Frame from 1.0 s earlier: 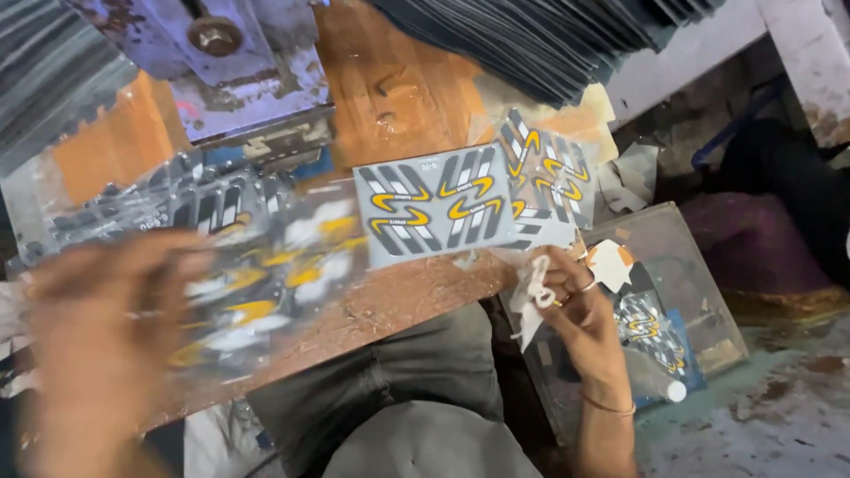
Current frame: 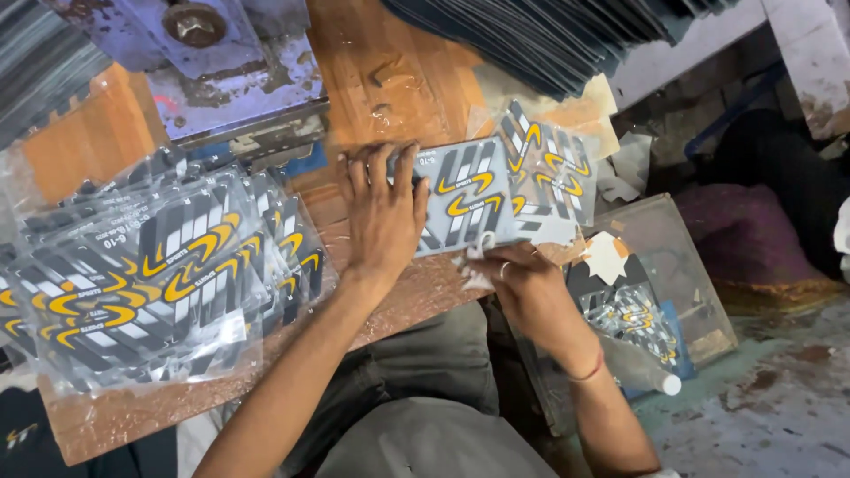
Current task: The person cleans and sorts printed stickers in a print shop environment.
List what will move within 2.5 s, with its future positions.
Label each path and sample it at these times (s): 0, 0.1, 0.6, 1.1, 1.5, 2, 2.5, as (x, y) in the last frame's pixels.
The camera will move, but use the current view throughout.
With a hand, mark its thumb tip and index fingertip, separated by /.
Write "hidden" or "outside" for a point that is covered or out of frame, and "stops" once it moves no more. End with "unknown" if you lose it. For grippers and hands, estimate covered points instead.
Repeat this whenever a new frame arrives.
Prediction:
small white wiping cloth: (475, 271) (483, 273) (436, 250) (536, 300) (495, 197) (461, 183) (494, 298)
black, white and yellow sticker sheet: (433, 200) (433, 200) (433, 200) (174, 317) (136, 275) stops
left hand: (427, 185)/(412, 147) (424, 184)/(413, 152) (412, 184)/(406, 150) (76, 284)/(84, 268) (429, 203)/(401, 150) (414, 191)/(399, 153) (402, 201)/(399, 190)
right hand: (494, 277)/(471, 261) (500, 272)/(482, 254) (444, 239)/(434, 233) (546, 305)/(543, 283) (491, 199)/(500, 186) (464, 173)/(465, 166) (499, 289)/(496, 277)

